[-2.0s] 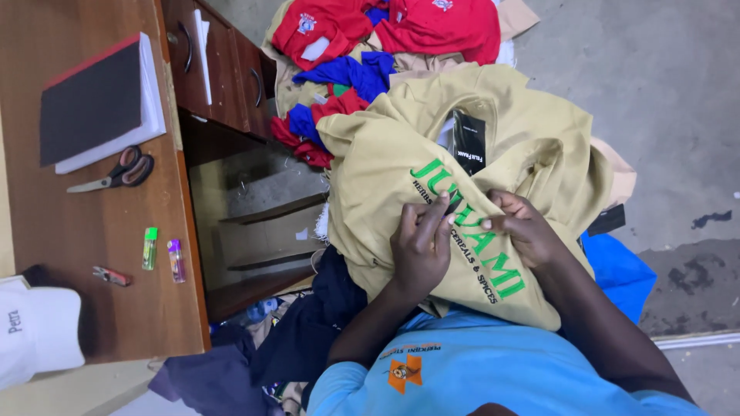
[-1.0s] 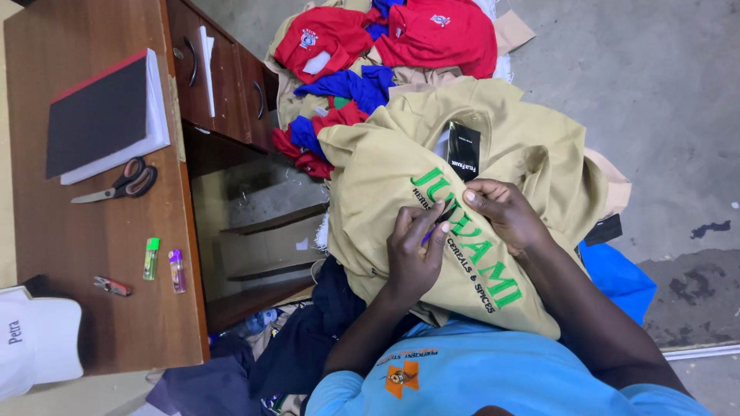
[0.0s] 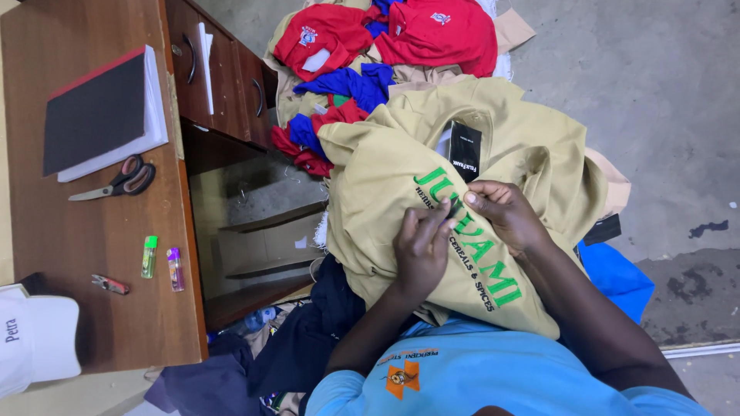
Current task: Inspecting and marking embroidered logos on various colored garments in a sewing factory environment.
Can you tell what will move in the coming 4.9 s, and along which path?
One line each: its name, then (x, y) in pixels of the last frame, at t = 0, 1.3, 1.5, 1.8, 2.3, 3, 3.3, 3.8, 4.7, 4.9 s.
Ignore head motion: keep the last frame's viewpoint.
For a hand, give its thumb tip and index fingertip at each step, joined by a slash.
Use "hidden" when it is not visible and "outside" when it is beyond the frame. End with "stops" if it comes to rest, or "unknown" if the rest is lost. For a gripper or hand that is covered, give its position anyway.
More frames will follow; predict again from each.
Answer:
purple thread snips: (445, 216) (452, 261) (436, 245) (435, 241) (454, 262) (452, 263) (455, 263) (453, 260) (448, 254) (448, 256)
left hand: (450, 220)/(448, 204) (465, 268)/(463, 248) (448, 242)/(442, 219) (451, 239)/(448, 216) (457, 266)/(458, 247) (456, 267)/(456, 248) (458, 266)/(458, 247) (465, 264)/(464, 245) (458, 257)/(459, 241) (456, 258)/(457, 244)
right hand: (462, 199)/(454, 194) (487, 202)/(484, 195) (471, 237)/(461, 207) (483, 245)/(475, 229) (483, 246)/(478, 233) (483, 243)/(476, 229) (485, 243)/(476, 227) (486, 241)/(473, 221) (491, 242)/(475, 214) (492, 244)/(476, 214)

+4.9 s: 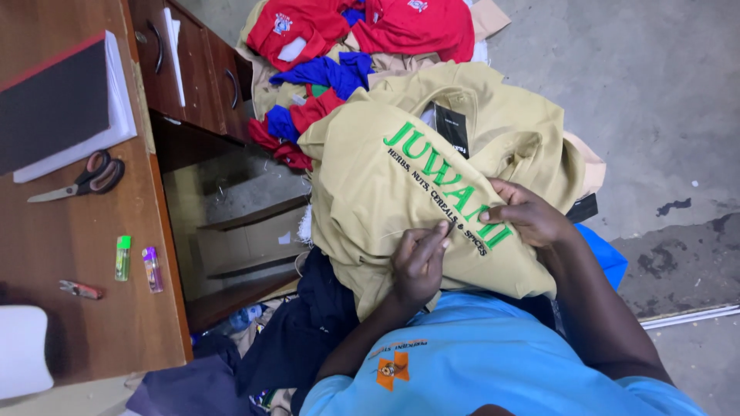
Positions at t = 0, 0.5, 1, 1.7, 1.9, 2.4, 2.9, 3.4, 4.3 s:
purple thread snips: (438, 238) (444, 242) (446, 239) (443, 237) (441, 235) (452, 240) stops
right hand: (481, 224)/(463, 195) (480, 223)/(462, 195) (479, 223)/(462, 196) (478, 224)/(463, 198) (474, 228)/(460, 199) (469, 230)/(463, 202) (469, 233)/(466, 205) (469, 231)/(465, 202) (464, 231)/(462, 204)

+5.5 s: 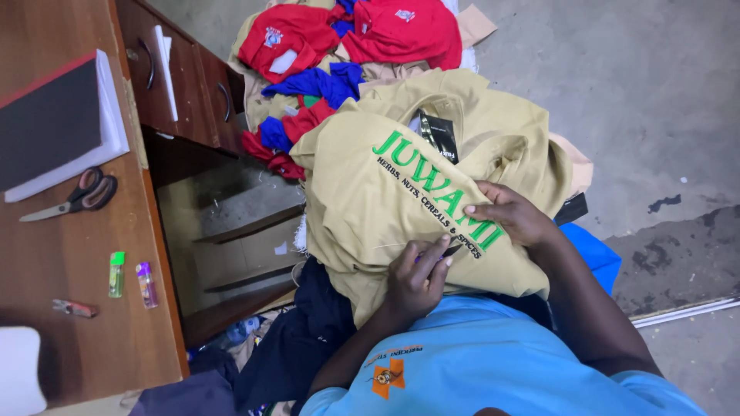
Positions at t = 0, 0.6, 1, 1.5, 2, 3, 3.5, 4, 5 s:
khaki polo shirt with green JUWAMI embroidery: (430, 187) (428, 188) (429, 188) (431, 188) (427, 195) (432, 190) (423, 196) (399, 156) (500, 145)
purple thread snips: (443, 253) (443, 249) (440, 247) (431, 243) (323, 195) (466, 275) (370, 188) (323, 145) (313, 145)
red polo shirt with embroidered crest: (306, 118) (306, 118) (306, 118) (306, 118) (306, 118) (306, 118) (306, 118) (296, 115) (349, 40)
left hand: (449, 258)/(449, 237) (450, 254)/(450, 234) (446, 250)/(450, 236) (437, 246)/(438, 228) (353, 192)/(347, 181) (498, 292)/(490, 252) (388, 196)/(404, 173) (330, 124)/(333, 122) (333, 126)/(332, 121)
right hand: (464, 215)/(452, 197) (465, 213)/(453, 195) (465, 209)/(453, 190) (467, 210)/(455, 194) (487, 181)/(464, 188) (475, 213)/(479, 206) (475, 210)/(484, 217) (341, 122)/(338, 108) (446, 59)/(425, 54)

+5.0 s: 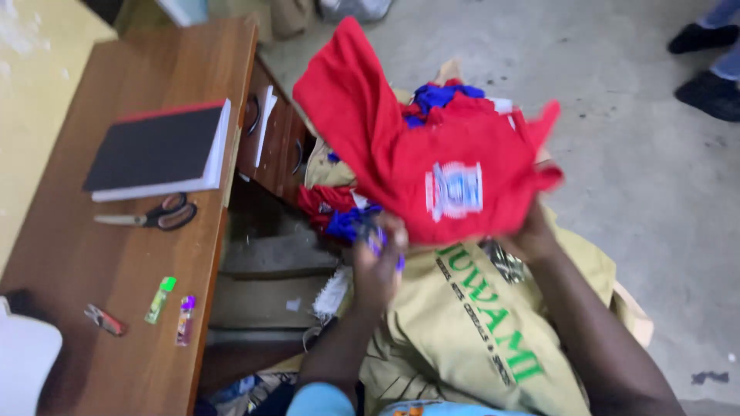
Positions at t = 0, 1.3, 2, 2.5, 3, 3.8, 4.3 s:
purple thread snips: (382, 244) (428, 370) (481, 363) (478, 340) (484, 344) (485, 333) (488, 335)
red polo shirt with embroidered crest: (434, 162) (462, 330) (475, 323) (475, 316) (471, 311) stops
left hand: (405, 232)/(403, 226) (447, 369)/(460, 348) (492, 369)/(491, 324) (484, 346)/(488, 326) (488, 351)/(496, 336) (486, 339)/(493, 324) (488, 341)/(498, 326)
right hand: (515, 194)/(493, 183) (532, 375)/(534, 348) (517, 328)/(510, 322) (516, 325)/(515, 319) (514, 320)/(516, 319) (509, 326)/(510, 314) (509, 328)/(510, 315)

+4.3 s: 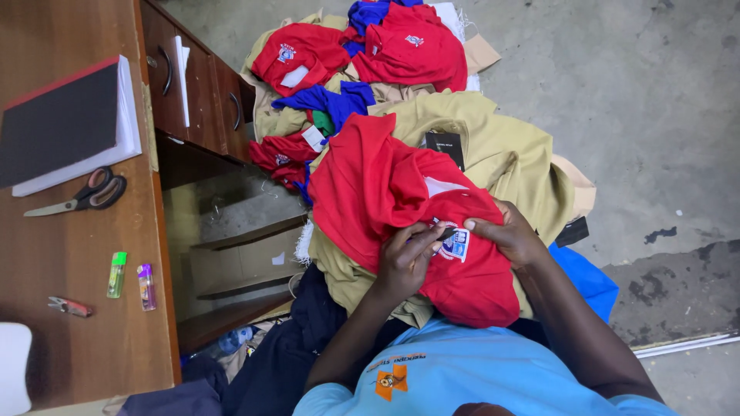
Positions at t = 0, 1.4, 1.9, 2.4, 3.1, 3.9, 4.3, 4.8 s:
purple thread snips: (437, 236) (426, 242) (428, 244) (426, 238) (417, 246) (417, 240) (417, 236) (426, 270)
left hand: (439, 241)/(446, 225) (435, 249)/(436, 225) (434, 250)/(435, 233) (435, 243)/(434, 227) (430, 244)/(428, 225) (428, 239)/(427, 227) (427, 234)/(424, 220) (452, 286)/(438, 239)
right hand: (458, 225)/(458, 213) (479, 224)/(471, 208) (478, 224)/(473, 209) (476, 229)/(469, 209) (483, 226)/(472, 205) (490, 230)/(469, 204) (490, 231)/(470, 206) (480, 201)/(464, 190)

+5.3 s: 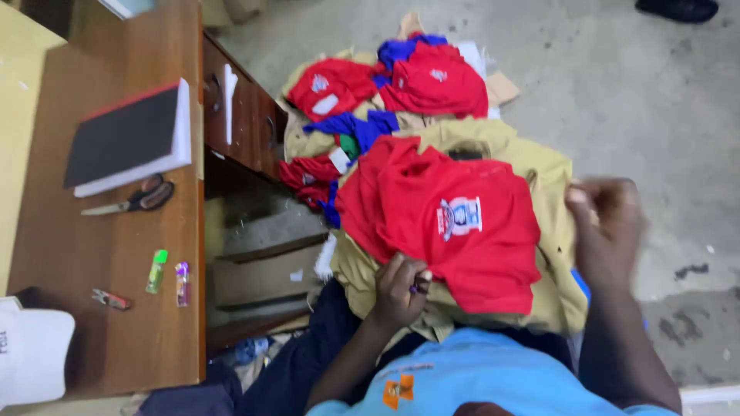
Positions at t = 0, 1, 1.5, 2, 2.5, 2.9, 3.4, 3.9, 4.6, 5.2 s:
purple thread snips: (416, 285) (421, 249) (482, 258) (488, 256) (487, 253) (485, 254) (485, 251) (478, 251) (480, 259) (485, 260)
left hand: (425, 273)/(425, 271) (432, 238)/(432, 215) (486, 266)/(482, 238) (493, 266)/(485, 239) (488, 264)/(484, 237) (487, 264)/(484, 237) (489, 263)/(485, 237) (483, 260)/(477, 238) (483, 268)/(481, 242) (488, 269)/(487, 246)
right hand: (564, 201)/(576, 201) (496, 229)/(492, 224) (510, 243)/(510, 220) (509, 249)/(516, 218) (509, 245)/(509, 219) (505, 245)/(506, 221) (502, 243)/(501, 225) (498, 242)/(499, 224) (509, 234)/(504, 220) (506, 235)/(501, 223)

